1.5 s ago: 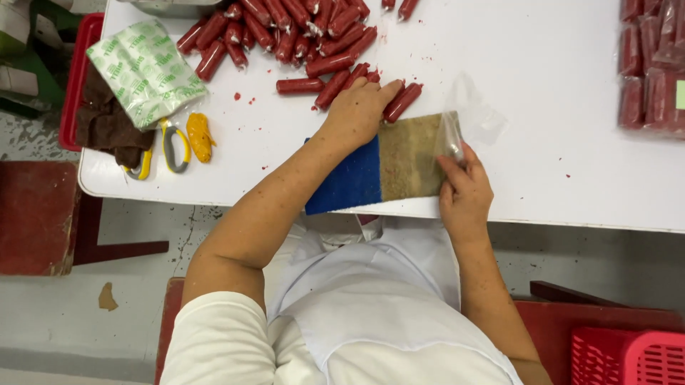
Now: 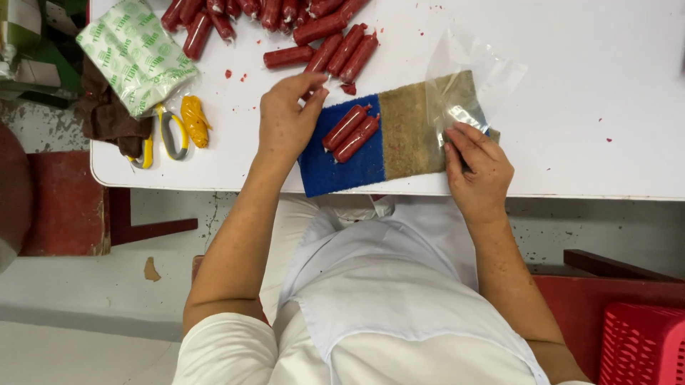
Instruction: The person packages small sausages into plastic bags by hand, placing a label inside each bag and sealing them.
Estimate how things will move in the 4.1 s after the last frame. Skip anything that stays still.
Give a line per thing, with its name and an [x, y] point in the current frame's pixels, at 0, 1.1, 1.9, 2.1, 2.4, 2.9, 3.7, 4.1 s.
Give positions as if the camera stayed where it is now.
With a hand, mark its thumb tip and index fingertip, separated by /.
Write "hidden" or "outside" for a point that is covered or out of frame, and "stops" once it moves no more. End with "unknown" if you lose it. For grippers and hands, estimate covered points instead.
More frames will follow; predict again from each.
clear plastic bag: [471, 86] [468, 87] [467, 83] [466, 83] [462, 82] [462, 77] [461, 79] [432, 100]
bunch of small red sausages: [351, 133] [351, 133] [351, 133] [351, 133] [351, 133] [351, 133] [355, 111] [395, 186]
left hand: [325, 89]/[329, 77] [350, 41]/[351, 27] [332, 110]/[331, 95] [357, 93]/[368, 90] [348, 79]/[347, 88] unknown
right hand: [451, 140]/[450, 129] [451, 140]/[449, 131] [444, 141]/[447, 131] [443, 142]/[445, 131] [442, 141]/[444, 131] [447, 140]/[446, 130] [449, 145]/[438, 130] [437, 149]/[428, 119]

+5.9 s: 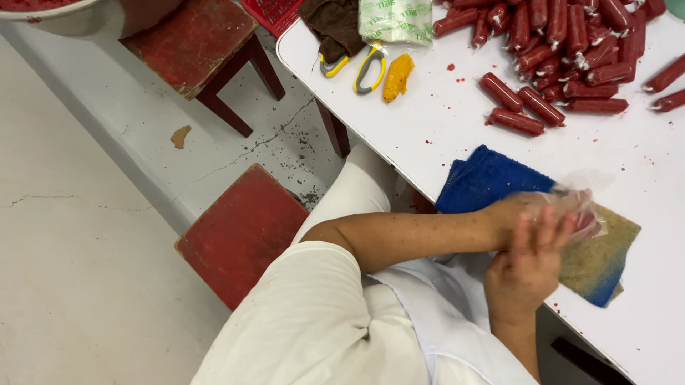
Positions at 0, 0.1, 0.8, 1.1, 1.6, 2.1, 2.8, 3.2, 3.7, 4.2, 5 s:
clear plastic bag: [573, 209] [567, 208] [538, 200] [527, 210] [539, 208] [517, 204] [522, 202] [546, 204] [580, 214] [580, 217] [560, 230]
bunch of small red sausages: [576, 219] [572, 215] [541, 205] [537, 212] [542, 206] [533, 209] [536, 207] [549, 207] [584, 212] [591, 218] [568, 220]
small red sausage: [516, 122] [516, 122] [516, 122] [516, 122] [516, 122] [516, 122] [433, 186] [548, 205] [592, 213] [601, 216] [583, 217]
left hand: [562, 220]/[585, 214] [553, 227]/[585, 192] [525, 223]/[535, 207] [530, 238]/[547, 222] [521, 236]/[544, 231] [468, 171]/[489, 182] [429, 186]/[440, 170] [526, 218]/[546, 207] [530, 207]/[535, 215] [517, 205]/[510, 201] [576, 252]/[590, 236]
right hand: [522, 252]/[530, 213] [522, 240]/[508, 221] [557, 224]/[579, 212] [564, 220]/[575, 208] [550, 224]/[578, 208] [559, 228]/[573, 198] [567, 225]/[578, 195] [575, 234]/[605, 195] [665, 206]/[647, 171] [530, 214]/[562, 181] [524, 271]/[532, 267]

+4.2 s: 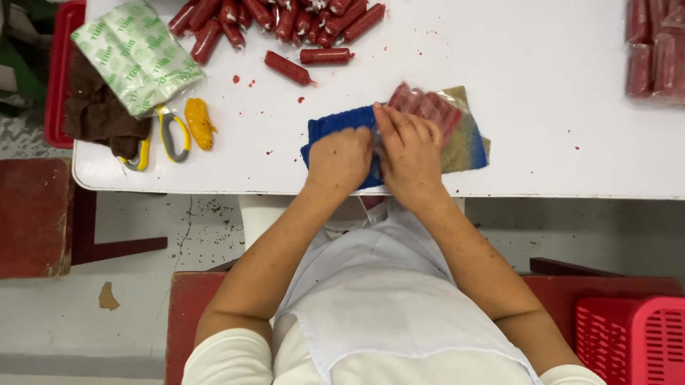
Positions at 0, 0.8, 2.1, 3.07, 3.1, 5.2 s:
clear plastic bag: [412, 123] [404, 147] [395, 140] [381, 147] [381, 147] [403, 144]
bunch of small red sausages: [425, 113] [410, 129] [420, 142] [404, 151] [404, 150] [424, 152]
small red sausage: [425, 110] [412, 123] [418, 140] [402, 149] [402, 148] [419, 142]
left hand: [369, 148]/[363, 149] [426, 153]/[425, 134] [367, 133]/[332, 78] [344, 153]/[305, 98] [337, 146]/[304, 97] [262, 146]/[253, 132]
right hand: [380, 149]/[372, 111] [412, 194]/[412, 188] [398, 178]/[422, 115] [387, 185]/[409, 125] [388, 185]/[409, 125] outside

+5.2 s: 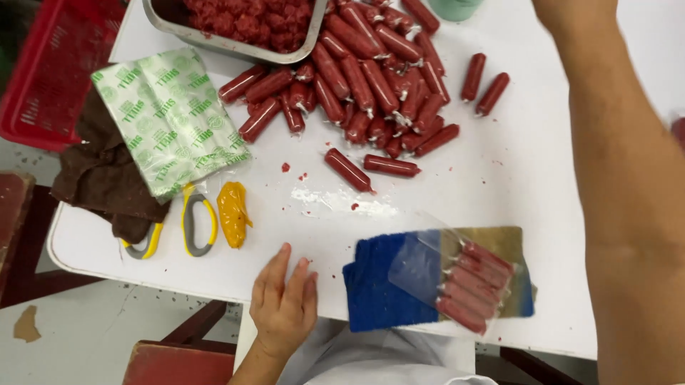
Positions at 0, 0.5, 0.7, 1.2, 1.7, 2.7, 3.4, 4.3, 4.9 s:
clear plastic bag: [455, 276] [455, 276] [455, 276] [455, 276] [442, 269] [445, 272] [482, 293] [483, 290] [458, 287]
light green paper label: hidden hidden hidden [424, 257] [380, 234] [496, 293] [522, 345] hidden hidden
bunch of small red sausages: [474, 287] [474, 287] [474, 287] [474, 287] [465, 280] [471, 283] [490, 303] [479, 306] [456, 285]
left hand: [310, 277]/[305, 263] [313, 271]/[321, 259] [314, 275]/[321, 262] [369, 263]/[375, 249] [368, 226]/[368, 223] [431, 265]/[432, 262] [471, 368]/[467, 331] [483, 338]/[462, 283] [457, 326]/[466, 294]

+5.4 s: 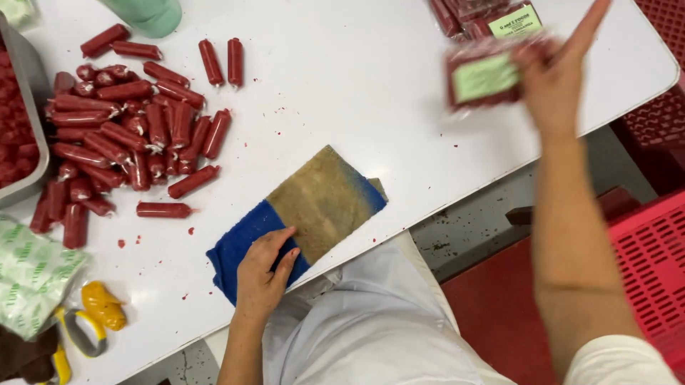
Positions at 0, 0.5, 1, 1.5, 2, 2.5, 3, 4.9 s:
clear plastic bag: [498, 73] [523, 29] hidden hidden hidden hidden hidden hidden
clear plastic bag: hidden hidden hidden [29, 298] [279, 333] [332, 199] [337, 190] [351, 160]
light green paper label: [485, 78] [528, 21] hidden hidden hidden hidden hidden hidden
bunch of small red sausages: [498, 75] [523, 31] hidden hidden hidden hidden hidden hidden
bunch of small red sausages: hidden hidden hidden hidden hidden hidden [195, 218] [268, 227]
left hand: [295, 253]/[293, 232] [298, 247]/[300, 231] [123, 298]/[115, 305] [66, 304]/[58, 307] [259, 326]/[267, 288] [320, 206]/[294, 174] [208, 229]/[191, 209] [221, 133]/[216, 110]
right hand: [516, 55]/[591, 3] outside [350, 282]/[344, 274] [312, 319]/[305, 312] [302, 333]/[273, 246] [324, 207]/[326, 155] [330, 249]/[326, 227] [328, 205]/[317, 200]

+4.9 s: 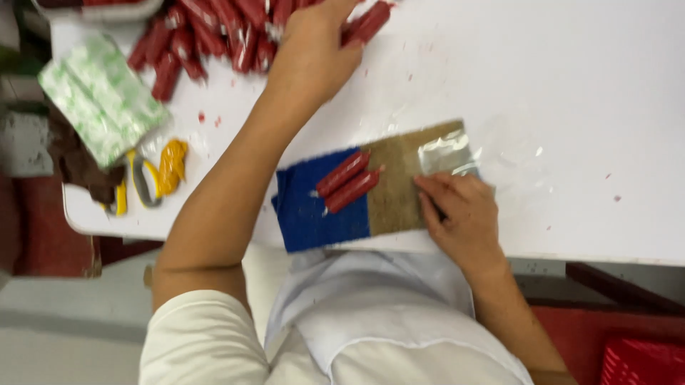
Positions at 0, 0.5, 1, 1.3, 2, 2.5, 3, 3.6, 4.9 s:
clear plastic bag: [482, 158] [478, 166] [476, 163] [465, 174] [397, 194] [408, 200] [436, 201] [402, 193] [371, 186]
bunch of small red sausages: [348, 182] [348, 182] [348, 182] [348, 181] [349, 250] [353, 224] [369, 211] [411, 180] [384, 176]
left hand: [348, 49]/[356, 17] [331, 74]/[330, 56] unknown
right hand: [423, 192]/[416, 183] [422, 196]/[413, 185] [438, 197]/[413, 189] [430, 203]/[403, 196] [383, 231]/[369, 209] [384, 247]/[348, 212] [380, 235]/[363, 201] [360, 264]/[340, 235] [408, 201]/[401, 179]

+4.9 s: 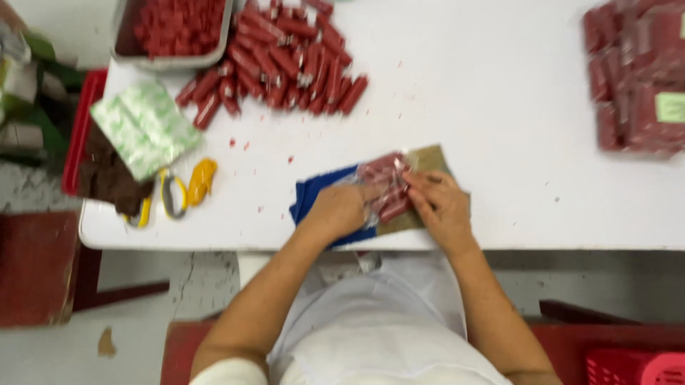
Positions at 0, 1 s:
clear plastic bag: [380, 187] [369, 197]
small red sausage: [353, 94] [332, 138]
left hand: [371, 205]/[383, 200] [328, 148]/[335, 140]

